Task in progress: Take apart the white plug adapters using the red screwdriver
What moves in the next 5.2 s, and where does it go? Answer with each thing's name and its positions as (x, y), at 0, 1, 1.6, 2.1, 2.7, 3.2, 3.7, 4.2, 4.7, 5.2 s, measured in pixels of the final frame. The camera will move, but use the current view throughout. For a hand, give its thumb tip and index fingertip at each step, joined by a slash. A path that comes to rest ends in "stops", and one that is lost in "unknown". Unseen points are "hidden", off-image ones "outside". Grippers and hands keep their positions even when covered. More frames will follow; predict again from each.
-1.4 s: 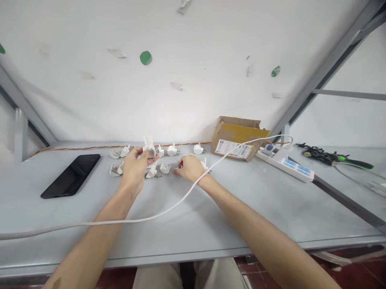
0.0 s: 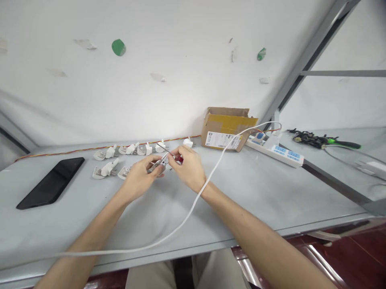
red screwdriver: (173, 155) (174, 160) (176, 163) (175, 161) (155, 164) (162, 159) (168, 165) (177, 169) (156, 185) (164, 181)
white plug adapter body: (159, 163) (138, 151) (140, 152) (138, 151) (130, 149) stops
white plug adapter cover: (153, 167) (153, 167) (153, 167) (153, 167) (148, 168) (155, 166) (156, 173) (151, 182) (152, 188) (156, 183)
left hand: (164, 166)/(165, 159) (143, 152)/(142, 149) (145, 152)/(146, 151) (140, 150)/(142, 151) (128, 148)/(131, 148) (129, 148)/(132, 148) (135, 150)/(136, 149) stops
right hand: (170, 156)/(170, 158) (177, 165)/(177, 164) (179, 167)/(179, 165) (176, 164)/(173, 159) (150, 167)/(152, 167) (156, 164)/(158, 167) (159, 173)/(161, 177) (170, 173)/(170, 175) (144, 201)/(148, 182) (159, 182)/(159, 178)

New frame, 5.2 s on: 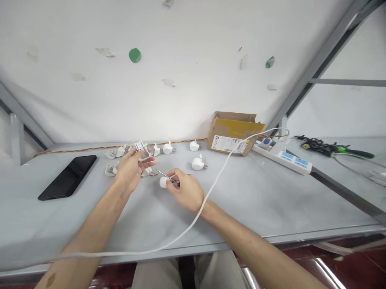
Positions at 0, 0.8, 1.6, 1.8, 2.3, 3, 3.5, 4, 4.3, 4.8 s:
red screwdriver: (173, 181) (180, 176) (181, 176) (183, 166) (164, 156) (165, 160) (171, 161) (168, 164) (175, 164) (179, 164)
white plug adapter body: (142, 151) (144, 150) (147, 153) (149, 153) (152, 153) (159, 153) (162, 152) (160, 156) (159, 158) (165, 161)
white plug adapter cover: (164, 182) (171, 180) (175, 179) (175, 168) (157, 158) (161, 158) (162, 159) (159, 162) (159, 163) (164, 164)
left hand: (146, 151)/(146, 151) (148, 153)/(148, 151) (146, 149)/(150, 150) (147, 150)/(151, 149) (153, 153)/(159, 152) (166, 158)/(169, 156) (168, 160)/(169, 156) (166, 165)/(165, 156) (167, 163)/(163, 159) (170, 170)/(165, 163)
right hand: (168, 181)/(167, 177) (176, 179)/(176, 175) (173, 187)/(175, 176) (172, 174)/(176, 163) (155, 164)/(157, 151) (163, 166)/(163, 155) (165, 167)/(165, 156) (164, 170)/(161, 161) (170, 164)/(166, 158) (166, 160)/(169, 154)

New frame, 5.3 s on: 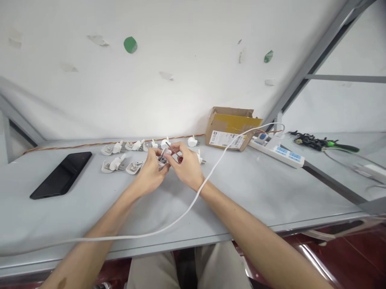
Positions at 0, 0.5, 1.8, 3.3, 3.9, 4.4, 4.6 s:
red screwdriver: (177, 158) (169, 160) (182, 143) (186, 151) (190, 145) stops
white plug adapter body: (163, 157) (158, 156) (147, 149) (155, 157) (161, 165) stops
white plug adapter cover: (163, 161) (159, 160) (149, 155) (154, 162) (160, 168) stops
left hand: (171, 163)/(162, 156) (164, 152)/(161, 149) (154, 149)/(155, 144) (159, 152)/(156, 154) (165, 154)/(165, 161) (167, 155)/(168, 162) (167, 155)/(168, 162)
right hand: (166, 155)/(168, 149) (158, 165)/(160, 153) (183, 150)/(177, 145) (181, 150)/(184, 143) (196, 137)/(196, 131) (194, 140)/(193, 133) (194, 140)/(194, 134)

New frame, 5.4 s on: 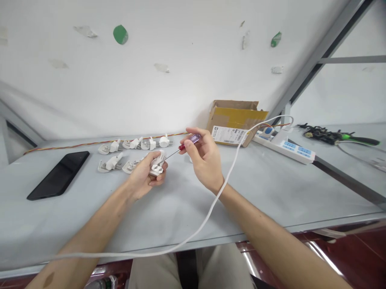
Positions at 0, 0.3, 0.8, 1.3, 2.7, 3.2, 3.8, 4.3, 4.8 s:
red screwdriver: (182, 148) (177, 152) (179, 159) (171, 161) stops
white plug adapter body: (157, 165) (155, 162) (154, 160) (145, 156) (145, 155) (145, 160) stops
white plug adapter cover: (156, 169) (154, 166) (153, 164) (143, 160) (142, 157) hidden hidden hidden hidden
left hand: (162, 153)/(163, 161) (159, 151)/(160, 158) (157, 148)/(154, 157) (140, 139)/(141, 148) (155, 153)/(145, 148) (142, 153)/(145, 149) (136, 150)/(141, 149) stops
right hand: (187, 141)/(186, 132) (180, 150)/(181, 137) (172, 160)/(179, 158) (171, 160)/(176, 162) (170, 162)/(174, 159) (170, 164)/(172, 159) (171, 164)/(171, 162) stops

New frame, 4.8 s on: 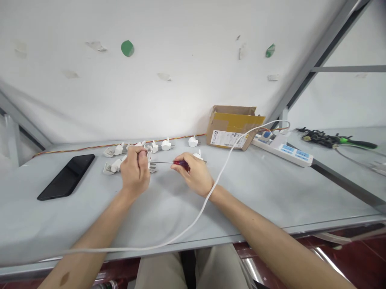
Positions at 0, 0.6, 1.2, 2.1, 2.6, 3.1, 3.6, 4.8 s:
red screwdriver: (176, 163) (173, 167) (174, 171) (173, 170) (173, 171) (199, 141) (201, 152) (200, 149)
white plug adapter body: (149, 164) (148, 162) (149, 163) (151, 163) (151, 164) (152, 153) (178, 160) (183, 162)
white plug adapter cover: hidden (147, 165) (147, 165) (150, 165) (151, 161) (152, 157) (177, 162) (182, 163)
left hand: (141, 153)/(145, 152) (138, 153)/(143, 152) (141, 152)/(145, 153) (145, 151)/(148, 152) (152, 154)/(150, 154) (158, 160)/(146, 148) (182, 165)/(176, 158) unknown
right hand: (173, 165)/(175, 164) (169, 169)/(173, 171) (167, 172)/(173, 176) (168, 170)/(174, 175) (169, 169)/(175, 183) (200, 140)/(195, 150) (196, 154)/(200, 153) (197, 148)/(196, 150)

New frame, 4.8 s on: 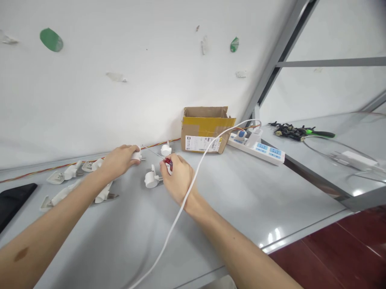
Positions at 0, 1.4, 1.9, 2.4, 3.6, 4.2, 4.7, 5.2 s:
red screwdriver: (168, 162) (143, 177) (147, 173) (147, 177) (145, 183) (138, 194) (141, 193) (156, 172)
white plug adapter: hidden (124, 191) (121, 183) (129, 191) (89, 180) (94, 181) (96, 181) (115, 200)
right hand: (164, 162)/(164, 163) (137, 183)/(133, 177) (147, 175)/(147, 175) (136, 185)/(141, 181) (142, 172)/(147, 180) (133, 186)/(140, 193) (137, 182)/(141, 189) (164, 157)/(158, 165)

